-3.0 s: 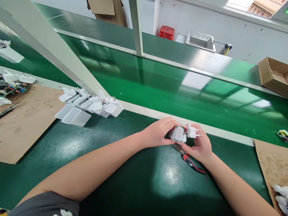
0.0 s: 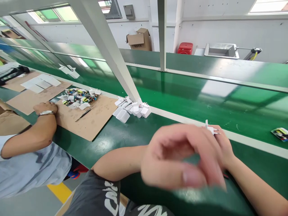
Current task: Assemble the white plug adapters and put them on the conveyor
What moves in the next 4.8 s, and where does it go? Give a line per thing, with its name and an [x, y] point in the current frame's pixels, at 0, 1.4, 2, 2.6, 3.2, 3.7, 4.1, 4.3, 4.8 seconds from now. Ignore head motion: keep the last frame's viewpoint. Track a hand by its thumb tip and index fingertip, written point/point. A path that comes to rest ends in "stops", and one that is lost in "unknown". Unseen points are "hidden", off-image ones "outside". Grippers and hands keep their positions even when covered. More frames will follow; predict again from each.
left hand: [200, 175]/[210, 149] [192, 140]/[197, 130] stops

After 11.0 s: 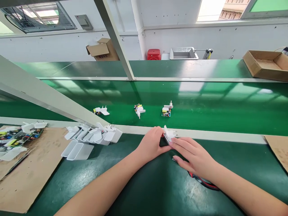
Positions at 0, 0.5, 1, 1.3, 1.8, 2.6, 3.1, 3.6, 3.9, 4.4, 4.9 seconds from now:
white plastic adapter housing: [167, 139] [170, 143] [204, 135] [225, 160] [232, 155] [241, 154] [225, 154] [264, 155] [259, 155] [255, 156] [243, 152]
circuit board with white plug cap: [170, 135] [172, 135] [207, 119] [225, 150] [235, 141] [251, 144] [231, 143] [264, 143] [259, 145] [255, 146] [251, 143]
left hand: [172, 145]/[164, 139] [173, 152]/[165, 143] [168, 143]/[165, 141] stops
right hand: [177, 157]/[169, 145] [176, 153]/[168, 144] [216, 138]/[208, 129] [239, 167]/[231, 156] [241, 164]/[234, 152] [244, 167]/[243, 155] [229, 164]/[229, 151] [275, 162]/[270, 149] [270, 162]/[267, 148] [268, 163]/[262, 148] [256, 162]/[255, 149]

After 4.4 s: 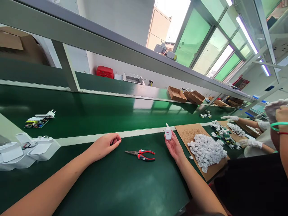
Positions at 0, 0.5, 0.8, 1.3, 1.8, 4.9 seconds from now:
white plastic adapter housing: [168, 134] [159, 137] [143, 132] [129, 131] [37, 122] [37, 122]
circuit board with white plug cap: [168, 130] [160, 130] [145, 123] [130, 123] [35, 113] [35, 113]
white plastic adapter housing: outside outside outside outside outside [128, 143]
left hand: [121, 141]/[119, 144] [121, 142]/[119, 143] [121, 141]/[119, 143] [122, 144]/[122, 142] [123, 149]/[123, 147] [133, 149]/[124, 147]
right hand: [172, 135]/[171, 130] [168, 136]/[168, 131] [152, 130]/[152, 126] [143, 130]/[142, 120] [142, 132]/[142, 120] unknown

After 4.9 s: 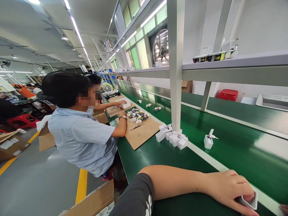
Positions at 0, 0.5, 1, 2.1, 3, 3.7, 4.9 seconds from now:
white plastic adapter housing: [249, 199] [249, 200] [249, 199] [242, 193] [242, 193] [243, 195] [244, 196]
left hand: outside/[241, 199] outside/[241, 201] outside/[248, 203] [254, 211]/[247, 198] [254, 211]/[247, 199] [255, 213]/[247, 199] [256, 214]/[247, 199]

